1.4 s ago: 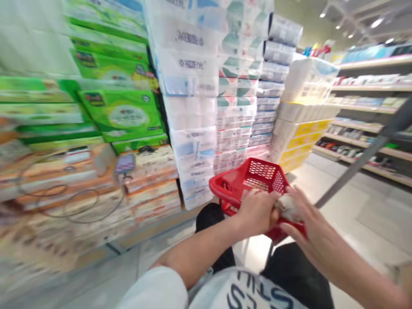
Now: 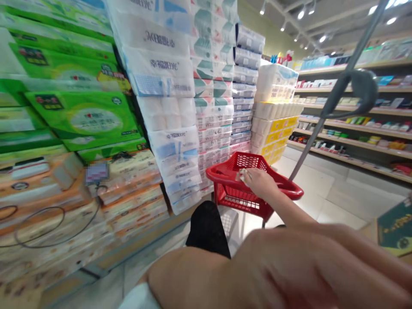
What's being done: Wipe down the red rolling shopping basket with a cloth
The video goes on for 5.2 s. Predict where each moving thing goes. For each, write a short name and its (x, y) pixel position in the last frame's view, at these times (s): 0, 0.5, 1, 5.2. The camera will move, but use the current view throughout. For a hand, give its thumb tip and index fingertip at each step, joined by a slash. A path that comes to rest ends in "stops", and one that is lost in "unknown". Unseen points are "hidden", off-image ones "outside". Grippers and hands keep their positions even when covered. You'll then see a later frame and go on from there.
red rolling shopping basket: hidden (238, 178) (242, 171) (268, 168)

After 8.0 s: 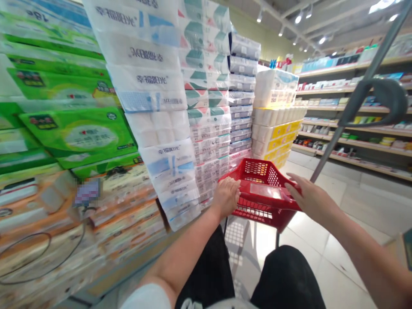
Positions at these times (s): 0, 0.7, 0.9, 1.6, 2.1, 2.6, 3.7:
red rolling shopping basket: (261, 193) (262, 193) (263, 194) (264, 196) (265, 193) (267, 196) (269, 200)
crumpled beige cloth: (236, 194) (243, 196) (245, 196) hidden hidden (253, 194) hidden
left hand: (239, 190)/(240, 185) (247, 189)/(242, 192) (247, 188)/(245, 189) (241, 188)/(238, 191) (246, 188)/(243, 189) (256, 188)/(252, 190) (249, 188)/(245, 191)
right hand: (286, 188)/(283, 183) (287, 193)/(285, 195) (293, 196)/(293, 201) (294, 197)/(296, 203) (295, 196)/(297, 204) (298, 199)/(300, 207) (296, 201)/(298, 209)

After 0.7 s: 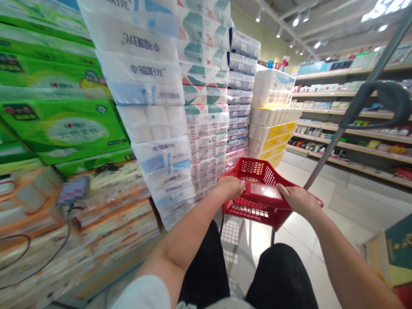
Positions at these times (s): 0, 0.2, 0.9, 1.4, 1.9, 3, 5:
red rolling shopping basket: (259, 192) (260, 193) (261, 195) (262, 192) (264, 195) (266, 199) hidden
crumpled beige cloth: (240, 195) (242, 195) hidden hidden (250, 193) hidden hidden
left hand: (244, 188)/(239, 191) (245, 187)/(242, 188) (238, 186)/(235, 190) (243, 187)/(240, 187) (253, 187)/(249, 189) (246, 187)/(242, 189) unknown
right hand: (283, 192)/(281, 194) (289, 195)/(289, 200) (291, 196)/(292, 202) (292, 195)/(293, 203) (295, 198)/(296, 206) (293, 200)/(294, 208) unknown

